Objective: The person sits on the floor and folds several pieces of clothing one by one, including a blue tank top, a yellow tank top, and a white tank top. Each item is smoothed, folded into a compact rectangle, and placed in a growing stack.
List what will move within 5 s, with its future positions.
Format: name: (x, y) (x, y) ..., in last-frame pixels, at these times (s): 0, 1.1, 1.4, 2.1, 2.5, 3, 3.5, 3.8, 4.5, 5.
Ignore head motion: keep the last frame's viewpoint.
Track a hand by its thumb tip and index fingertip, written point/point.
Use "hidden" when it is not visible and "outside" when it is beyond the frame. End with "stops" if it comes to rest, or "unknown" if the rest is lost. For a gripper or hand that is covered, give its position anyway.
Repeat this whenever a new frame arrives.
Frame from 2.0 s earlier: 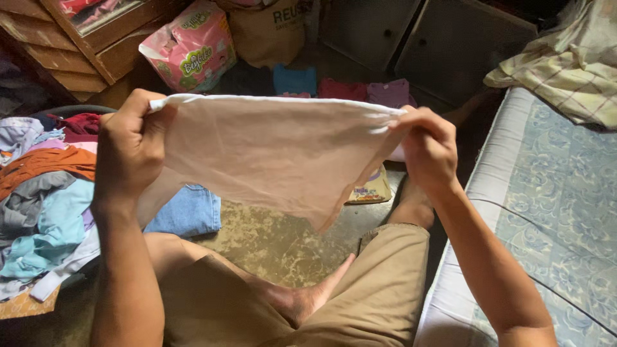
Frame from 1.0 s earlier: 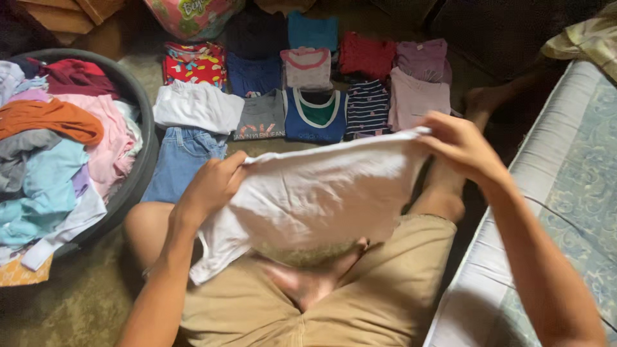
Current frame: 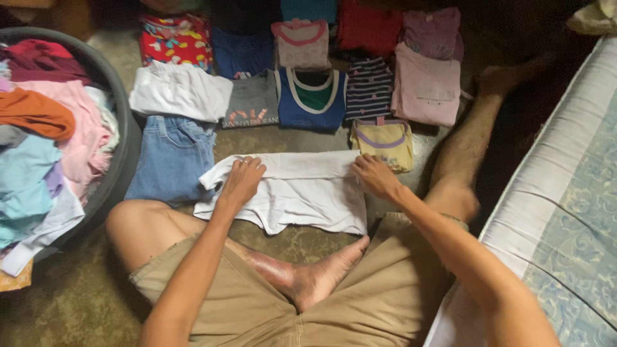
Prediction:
left hand: (253, 174)/(262, 170) (259, 200)/(258, 195) (279, 232)/(279, 222) (275, 244)/(277, 238) (268, 203)/(266, 194) (272, 206)/(268, 189) (275, 203)/(280, 187) (277, 203)/(281, 190) (354, 198)/(349, 170) (330, 205)/(322, 175)
right hand: (363, 178)/(356, 168) (342, 200)/(341, 185) (356, 232)/(350, 225) (378, 223)/(371, 222) (372, 184)/(368, 180) (357, 188)/(372, 184) (353, 179)/(359, 181) (355, 175)/(358, 171) (368, 174)/(371, 163) (348, 183)/(352, 172)

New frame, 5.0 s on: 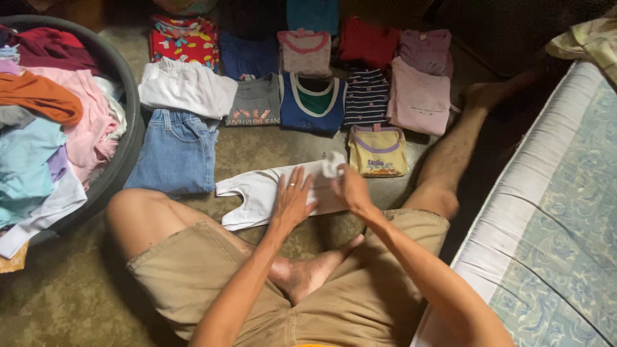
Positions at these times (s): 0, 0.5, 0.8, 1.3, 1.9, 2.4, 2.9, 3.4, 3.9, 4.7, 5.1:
white tank top: (284, 193) (281, 192) (289, 190) (295, 189) (285, 190) (293, 189) (290, 186) (273, 194) (269, 195) (274, 192) (279, 192)
left hand: (316, 204)/(309, 175) (277, 206)/(271, 175) (286, 207)/(277, 180) (279, 191)/(279, 171) (307, 186)/(309, 179) (270, 178)/(268, 173) (279, 167)/(284, 156) (246, 187)/(243, 175) (279, 240)/(266, 199) (274, 218)/(276, 197) (268, 223)/(267, 196)
right hand: (334, 184)/(338, 172) (328, 187)/(340, 175) (338, 176)/(347, 166) (330, 171)/(333, 159) (317, 181)/(321, 171) (275, 230)/(277, 198) (299, 211)/(295, 189) (267, 233)/(262, 211) (294, 217)/(299, 182) (309, 218)/(291, 201) (281, 234)/(272, 204)

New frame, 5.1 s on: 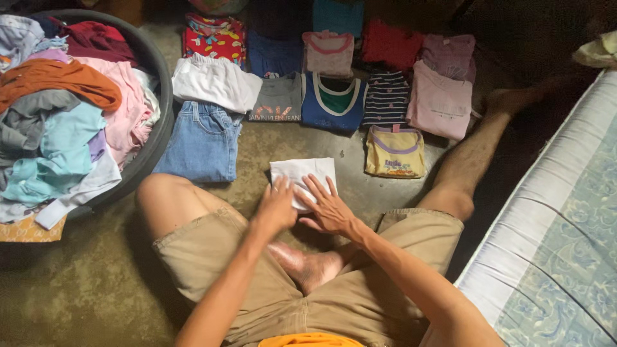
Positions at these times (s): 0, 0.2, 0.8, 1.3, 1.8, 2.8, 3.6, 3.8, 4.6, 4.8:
white tank top: (303, 181) (307, 184) (306, 179) (304, 171) (310, 177) (315, 172) stops
left hand: (289, 210)/(290, 184) (272, 180)/(283, 156) (273, 176)/(285, 163) (284, 137)/(279, 140) (298, 157)/(285, 156) (294, 147)/(289, 142) (299, 166)/(292, 165) (302, 183)/(297, 169) (299, 173)/(293, 160) (297, 170)/(291, 156)
right hand: (302, 221)/(296, 191) (296, 216)/(287, 196) (304, 196)/(301, 183) (329, 158)/(314, 161) (337, 162)/(346, 159) (343, 150)/(353, 146) (342, 165)/(345, 170) (344, 164)/(346, 167) (337, 167)/(337, 170) (338, 173)/(336, 171)

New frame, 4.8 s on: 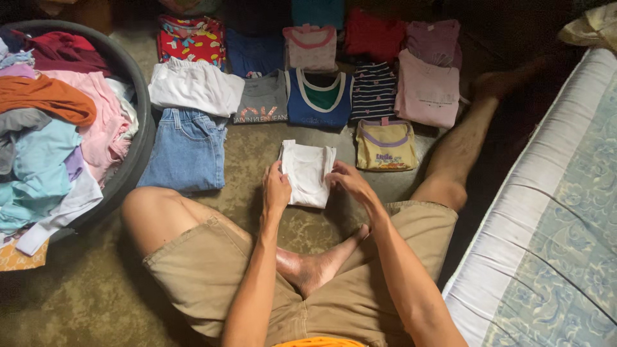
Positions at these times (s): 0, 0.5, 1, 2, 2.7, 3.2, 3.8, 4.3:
white tank top: (308, 174) (308, 173) (308, 171) (303, 178) (304, 170) (305, 171) (307, 173) (300, 153)
left hand: (286, 175)/(279, 161) (282, 167)/(279, 164) (287, 173)/(278, 160) (300, 169)/(289, 149) (293, 169)/(273, 161) (293, 161)/(275, 157) (281, 161)/(280, 165) (266, 141)/(268, 140)
right hand: (328, 175)/(327, 173) (327, 181)/(324, 183) (332, 170)/(335, 170) (306, 180)/(311, 159) (316, 171)/(335, 164) (323, 164)/(341, 161) (326, 163)/(328, 168) (325, 149)/(322, 143)

